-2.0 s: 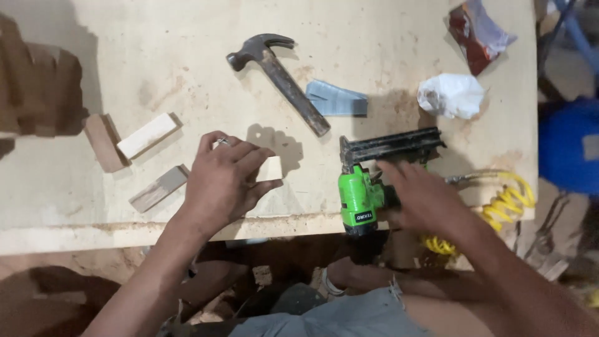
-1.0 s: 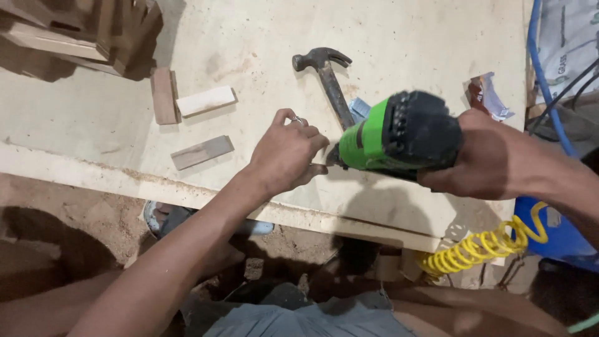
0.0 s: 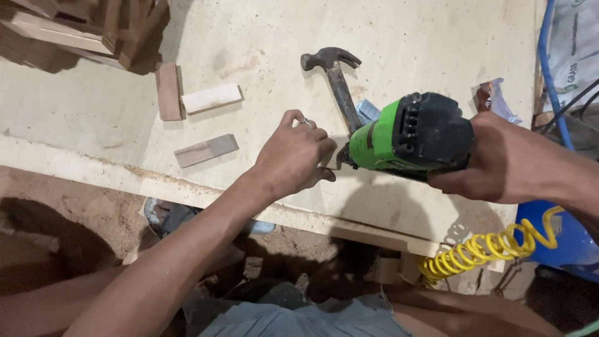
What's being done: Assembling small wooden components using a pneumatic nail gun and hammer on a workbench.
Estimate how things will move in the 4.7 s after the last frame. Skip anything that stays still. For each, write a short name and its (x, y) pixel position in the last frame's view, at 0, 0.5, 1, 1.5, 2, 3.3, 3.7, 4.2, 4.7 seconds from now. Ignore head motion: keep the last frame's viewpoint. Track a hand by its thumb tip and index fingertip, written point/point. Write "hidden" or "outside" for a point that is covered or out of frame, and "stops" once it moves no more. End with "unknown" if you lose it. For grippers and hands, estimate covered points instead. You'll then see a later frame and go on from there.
green pneumatic nail gun: (407, 140) (420, 163) (411, 196) (416, 199) stops
small square wooden frame: (328, 161) (317, 158) (296, 132) (317, 167) (311, 162) stops
left hand: (335, 181)/(319, 163) (337, 186)/(343, 123) (317, 132)/(292, 71) (325, 190)/(323, 158) (316, 179)/(319, 151) (315, 175)/(320, 153) (312, 175)/(323, 152) stops
right hand: (433, 183)/(441, 181) (438, 198)/(441, 179) (355, 215)/(367, 173) (308, 176)/(319, 173) (309, 171)/(314, 157) (307, 174)/(313, 149) (307, 173)/(314, 150) (305, 175)/(312, 151) (318, 177)/(321, 144)

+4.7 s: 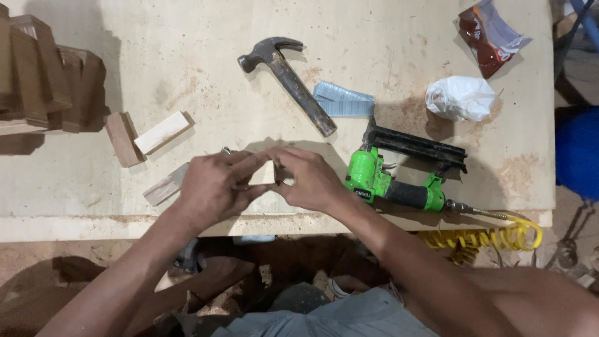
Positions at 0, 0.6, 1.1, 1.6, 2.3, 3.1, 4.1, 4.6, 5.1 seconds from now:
green pneumatic nail gun: (399, 176) (388, 175) (383, 162) (314, 160) (318, 152) (396, 140) hidden hidden (410, 173)
small square wooden frame: (262, 173) (265, 178) (268, 178) (271, 179) (272, 175) (253, 186) outside outside outside
left hand: (266, 186)/(270, 158) (270, 191)/(269, 167) (277, 190)/(268, 168) (277, 188)/(259, 184) (274, 184)/(259, 187) (270, 185)/(275, 168) outside outside outside
right hand: (270, 187)/(264, 152) (389, 214)/(390, 159) (421, 209)/(395, 179) (359, 195)/(369, 187) (354, 190)/(361, 184) (425, 174)/(427, 157) unknown

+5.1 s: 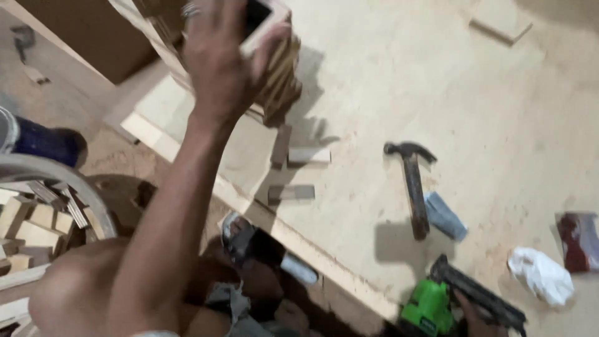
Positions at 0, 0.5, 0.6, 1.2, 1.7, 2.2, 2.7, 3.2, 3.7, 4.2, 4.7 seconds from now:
green pneumatic nail gun: (454, 304) (463, 297) stops
small square wooden frame: (245, 21) (207, 39) stops
gray-brown wood strip: (291, 193) (290, 191) (291, 192) (367, 232) (393, 255) (399, 278) (374, 256) (397, 241) (377, 234) (385, 235) (427, 237)
pale wood strip: (310, 155) (310, 155) (310, 155) (310, 155) (310, 155) (310, 155) (310, 155) (310, 155) (310, 155) (320, 143) (363, 202)
white plastic glue bag: (541, 275) (541, 275) (541, 275) (543, 265) outside (478, 286) (507, 260) (554, 297) stops
left hand: (282, 27)/outside (311, 208)/(303, 189) (311, 204)/(305, 189) (374, 231)/(385, 222) (387, 225)/(419, 244) (406, 290)/(425, 264) (356, 226)/(393, 236) (389, 236)/(387, 203) (325, 171)/(318, 160) (333, 153)/(321, 144) (354, 166)/(400, 179)
right hand: (467, 321)/(460, 290) (491, 284)/(489, 262) (479, 257)/(484, 239) (525, 284)/(537, 243) outside (452, 314)/(448, 298) (503, 246)/(498, 265) (436, 267)/(438, 238) (385, 244)/(382, 232) (377, 252)/(388, 234) (432, 237)/(431, 229)

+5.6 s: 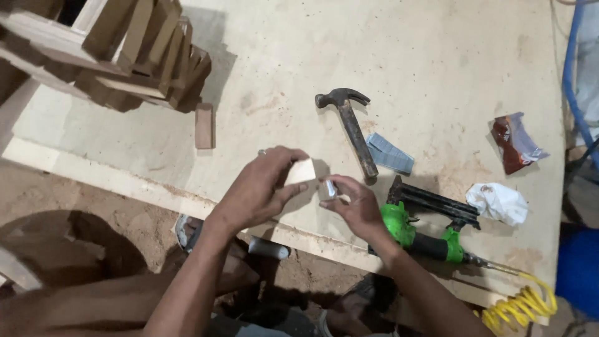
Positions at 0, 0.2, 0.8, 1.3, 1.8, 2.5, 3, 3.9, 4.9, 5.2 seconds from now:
green pneumatic nail gun: (423, 227) (423, 227) (423, 227) (423, 227) (423, 227) (423, 227) (423, 227) (430, 205) (379, 184) (381, 181)
gray-brown wood strip: (332, 192) (326, 193) (324, 200) (322, 201) (319, 201) (321, 201) hidden hidden hidden hidden
pale wood strip: (293, 174) (309, 186) (317, 192) (318, 193) (313, 193) (317, 193) (318, 197) (323, 200) (329, 197) (330, 197)
left hand: (305, 187)/(306, 156) (327, 202)/(327, 174) (326, 206)/(331, 183) (324, 204)/(328, 184) (315, 207)/(323, 186) (322, 206)/(327, 187) (325, 207)/(328, 188) (325, 206)/(324, 190) (328, 205)/(321, 198) (325, 201)/(316, 202)
right hand: (321, 204)/(327, 176) (315, 203)/(326, 178) (321, 205)/(323, 181) (320, 204)/(322, 183) (319, 204)/(321, 184) (320, 202)/(322, 182) (343, 212)/(347, 177) (435, 242)/(433, 212) (395, 220)/(397, 219) (392, 216)/(392, 210)

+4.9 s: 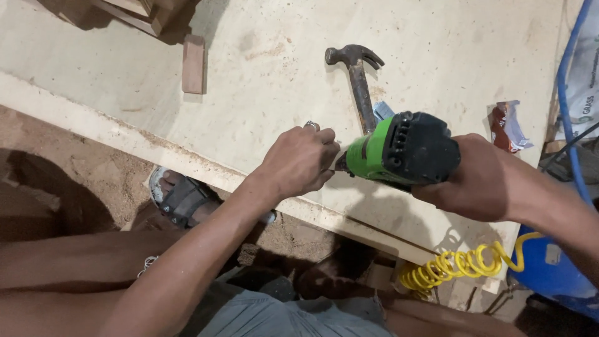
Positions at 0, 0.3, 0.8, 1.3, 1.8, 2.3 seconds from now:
green pneumatic nail gun: (398, 152) (400, 149) (404, 142) (425, 191) (412, 208) (412, 208)
gray-brown wood strip: hidden hidden hidden (331, 153) (320, 124) (320, 124)
pale wood strip: (333, 161) (336, 162) (338, 163) (316, 140) (283, 131) (283, 131)
reddish-brown wood strip: (194, 65) (194, 65) (194, 65) (194, 65) (196, 61) (258, 89)
left hand: (335, 170)/(327, 162) (333, 165)/(323, 165) (334, 162)/(326, 165) (332, 140)/(328, 136) (229, 73)/(182, 53) (267, 103)/(261, 92)
right hand: (419, 191)/(418, 191) (418, 187)/(414, 180) (418, 183)/(407, 165) (413, 207)/(435, 166) (483, 186)/(496, 161) (503, 180)/(503, 168)

